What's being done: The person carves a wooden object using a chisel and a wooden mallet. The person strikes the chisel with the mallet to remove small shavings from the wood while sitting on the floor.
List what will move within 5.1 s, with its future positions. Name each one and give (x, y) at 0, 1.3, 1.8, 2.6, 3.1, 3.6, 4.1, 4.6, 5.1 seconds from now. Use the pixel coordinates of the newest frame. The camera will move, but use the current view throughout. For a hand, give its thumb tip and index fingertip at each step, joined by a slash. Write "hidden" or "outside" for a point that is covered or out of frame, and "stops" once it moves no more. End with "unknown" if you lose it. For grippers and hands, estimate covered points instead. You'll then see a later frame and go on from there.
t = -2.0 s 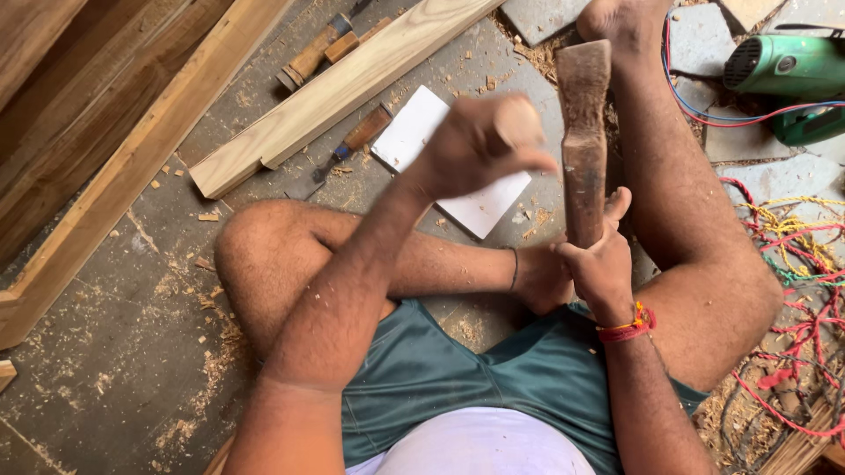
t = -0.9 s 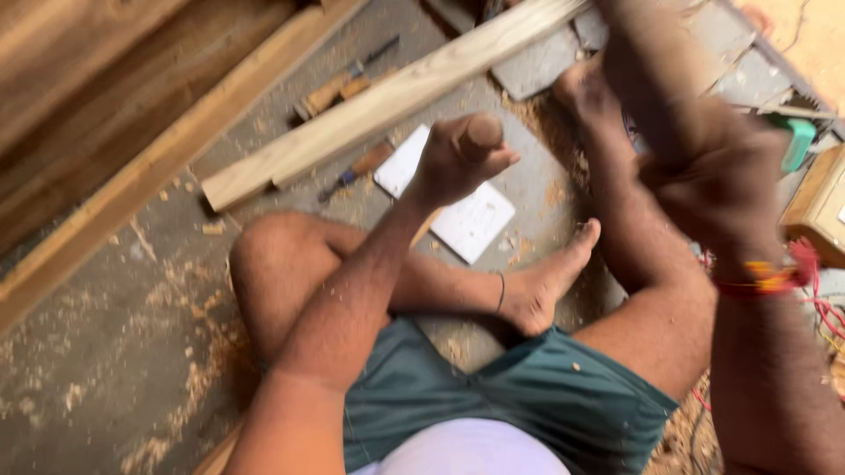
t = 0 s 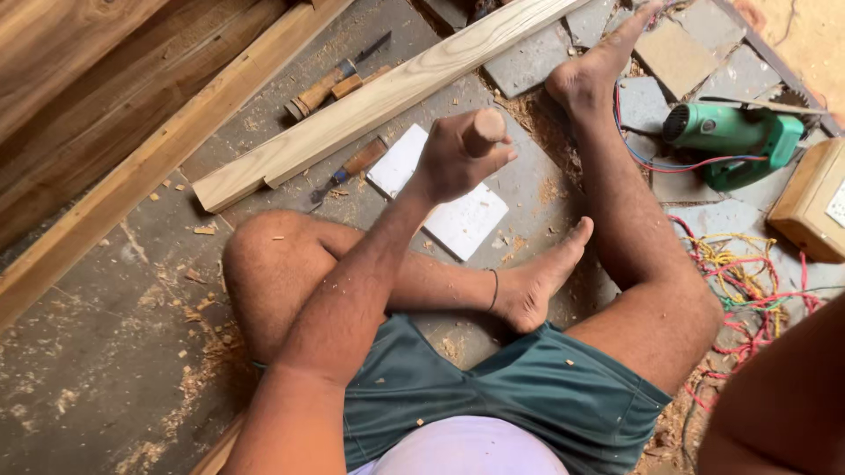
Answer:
chisel with round wooden handle: (481, 136) (477, 115) (467, 121) (515, 130) (505, 118) (487, 151) (490, 134) (514, 120) (494, 156)
club-shaped wooden mallet: hidden (558, 194) (554, 198) (581, 192) (687, 173) (806, 152) (566, 125) hidden hidden
left hand: (512, 158)/(503, 146) (519, 127)/(498, 127) (516, 132)/(504, 121) (546, 170)/(539, 150) (542, 143)/(527, 127) (518, 168)/(505, 158) (514, 167)/(502, 157) (515, 162)/(513, 151) (514, 182)/(507, 169)
right hand: (569, 59)/(654, 4) (536, 268)/(542, 259) (533, 272)/(541, 249) (548, 266)/(554, 263) (576, 72)/(615, 43) (571, 72)/(646, 18) (581, 73)/(674, 9) (547, 85)/(634, 22) (589, 86)/(654, 42)

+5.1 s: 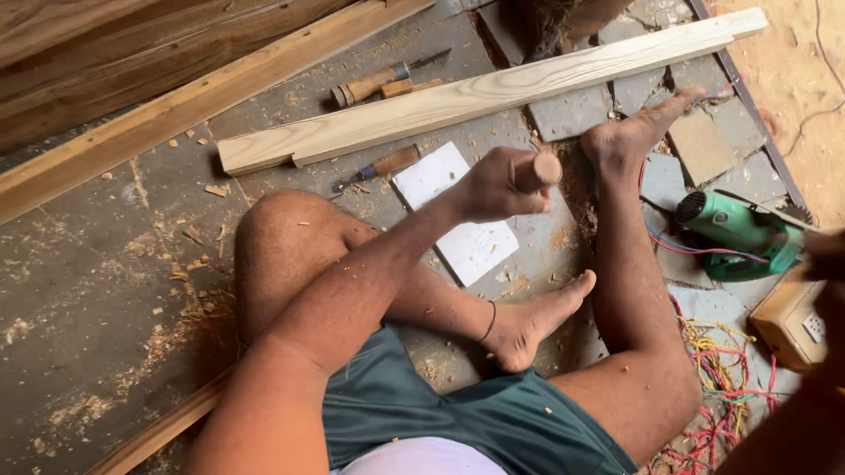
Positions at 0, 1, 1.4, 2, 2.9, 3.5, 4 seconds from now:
chisel with round wooden handle: (535, 175) (577, 121) (534, 127) (493, 136) (499, 165) (415, 295) (523, 189)
club-shaped wooden mallet: hidden (617, 224) (609, 216) (606, 222) (615, 219) (621, 218) (759, 282)
left hand: (549, 204)/(544, 191) (566, 147)/(563, 139) (578, 154)/(562, 147) (536, 154)/(522, 151) (530, 183)/(512, 185) (421, 300)/(444, 290) (558, 214)/(540, 197)
right hand: (624, 131)/(693, 104) (560, 289)/(568, 290) (564, 288)/(576, 288) (561, 294)/(571, 289) (608, 122)/(630, 102) (573, 291)/(585, 288) (606, 248)/(648, 227)

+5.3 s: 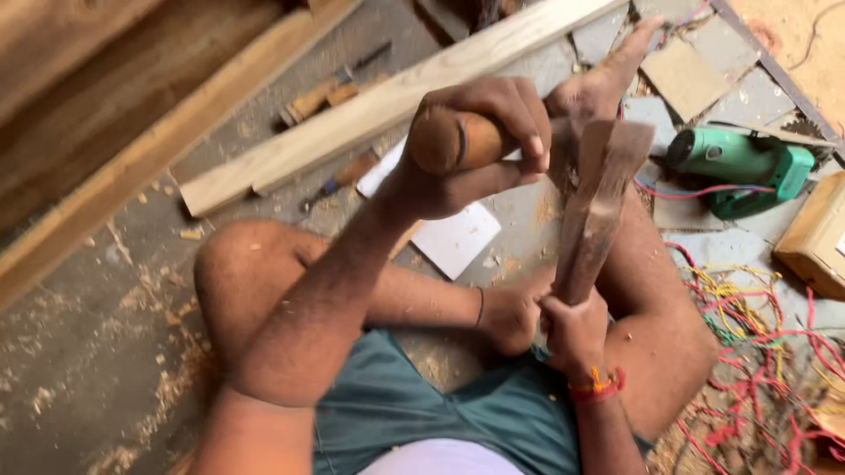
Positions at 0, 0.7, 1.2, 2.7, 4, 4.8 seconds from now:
chisel with round wooden handle: (469, 141) (472, 129) (482, 116) (487, 145) (501, 125) (546, 103)
club-shaped wooden mallet: (597, 218) (568, 197) (571, 196) hidden hidden hidden
left hand: (535, 176)/(521, 159) (520, 160)/(503, 143) (529, 131)/(500, 113) (515, 169)/(502, 161) (530, 144)/(513, 138) (551, 132)/(542, 126)
right hand: (543, 294)/(551, 291) (529, 282)/(540, 279) (531, 280)/(544, 278) (585, 59)/outside (577, 66)/(672, 1) (573, 55)/(614, 4)

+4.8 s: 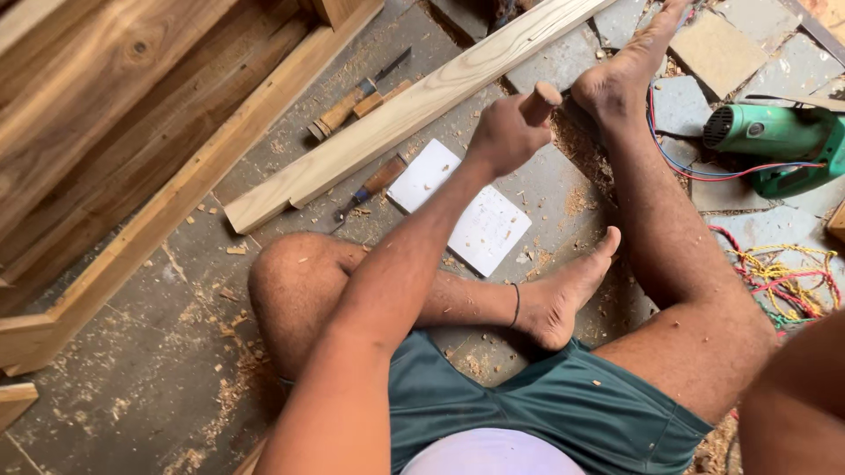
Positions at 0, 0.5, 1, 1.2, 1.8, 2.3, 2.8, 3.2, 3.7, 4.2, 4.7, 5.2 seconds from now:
chisel with round wooden handle: (539, 106) (483, 194) (518, 113) (528, 85) (464, 138) (442, 141) (455, 149) (448, 167) (443, 181) (445, 190) (418, 254) (416, 263)
club-shaped wooden mallet: hidden (627, 162) (599, 177) (615, 166) (621, 176) (610, 162) (745, 176) (509, 154) (573, 146) (654, 137) (541, 217) (540, 226)
left hand: (547, 133)/(538, 128) (503, 187)/(494, 185) (522, 134)/(510, 150) (532, 105)/(522, 107) (510, 150)/(486, 153) (491, 140)/(484, 137) (497, 160)/(483, 166) (489, 182)/(474, 180) (485, 188)/(474, 189) (487, 208)/(483, 192) (461, 254)/(449, 245) (458, 265)/(454, 240)
right hand: (563, 58)/(595, 6) (602, 247)/(612, 228) (571, 263)/(586, 263) (577, 259)/(589, 258) (580, 260)/(593, 257) (576, 256)/(592, 255) (601, 188)/(615, 183) (611, 136)/(623, 121) (568, 95)/(575, 73) (613, 248)/(619, 243) (550, 299)/(563, 270) (545, 307)/(556, 293)

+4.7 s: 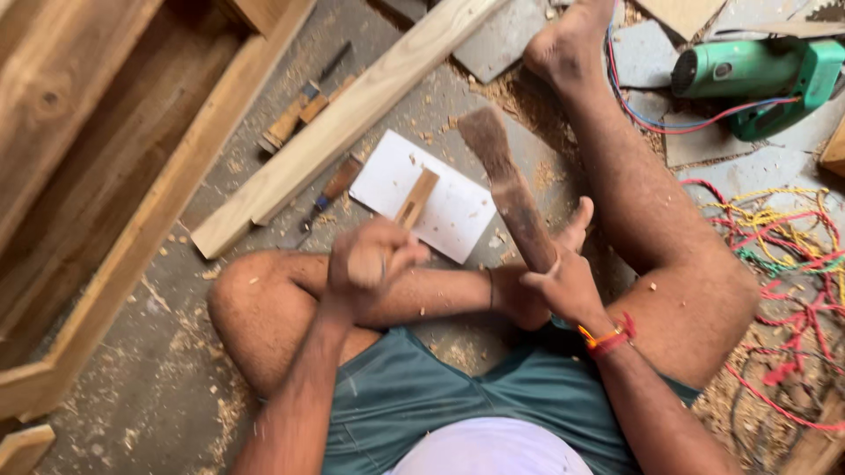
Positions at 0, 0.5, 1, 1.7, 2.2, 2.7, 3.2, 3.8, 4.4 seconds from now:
chisel with round wooden handle: (376, 260) (375, 270) (387, 271) (386, 116) (420, 132) (429, 141) (428, 132) (446, 128) (461, 126)
club-shaped wooden mallet: (511, 195) (512, 204) (530, 199) (542, 193) (534, 192) (530, 190) (531, 189) (541, 193) hidden
left hand: (420, 253)/(407, 246) (419, 264)/(410, 240) (424, 235)/(404, 232) (450, 131)/(437, 88) (469, 151)/(456, 119) (474, 159)/(458, 131) (479, 152)/(457, 131) (493, 159)/(472, 142) (494, 145)/(466, 124)
right hand: (530, 278)/(541, 245) (525, 287)/(536, 270) (525, 284)/(535, 270) (530, 276)/(538, 278) (527, 277)/(539, 288) (525, 277)/(537, 286) (525, 278)/(537, 283) (531, 279)/(541, 279) (523, 26)/outside

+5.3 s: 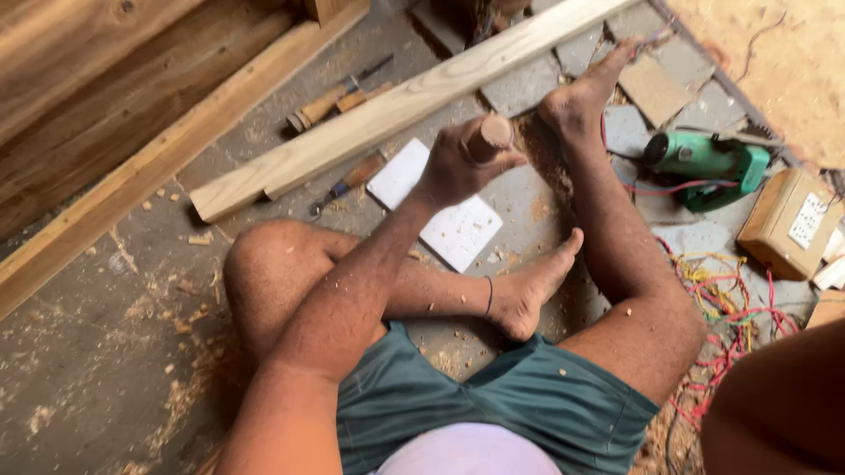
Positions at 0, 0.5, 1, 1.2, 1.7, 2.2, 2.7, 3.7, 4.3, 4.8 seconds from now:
chisel with round wooden handle: (487, 140) (491, 124) (467, 175) (473, 166) (466, 188) (496, 118) (503, 132) (458, 84) (464, 172) hidden
club-shaped wooden mallet: hidden hidden (571, 138) (577, 137) (590, 134) (568, 170) (546, 205) (557, 197) (523, 179) (493, 163)
left hand: (523, 161)/(506, 142) (516, 148)/(500, 141) (506, 179)/(490, 172) (504, 180)/(488, 180) (504, 188)/(488, 178) (518, 145)/(504, 140) (501, 156)/(493, 158) (511, 91)/(493, 95) (496, 177)/(480, 169) (482, 186)/(466, 180)
right hand: (558, 91)/(634, 41) (558, 90)/(630, 37) (611, 206)/(632, 169) (569, 92)/(635, 36) (547, 88)/(607, 34) (551, 116)/(575, 71) (532, 287)/(543, 291) (537, 280)/(547, 285) (590, 142)/(599, 137) (583, 134)/(593, 127)

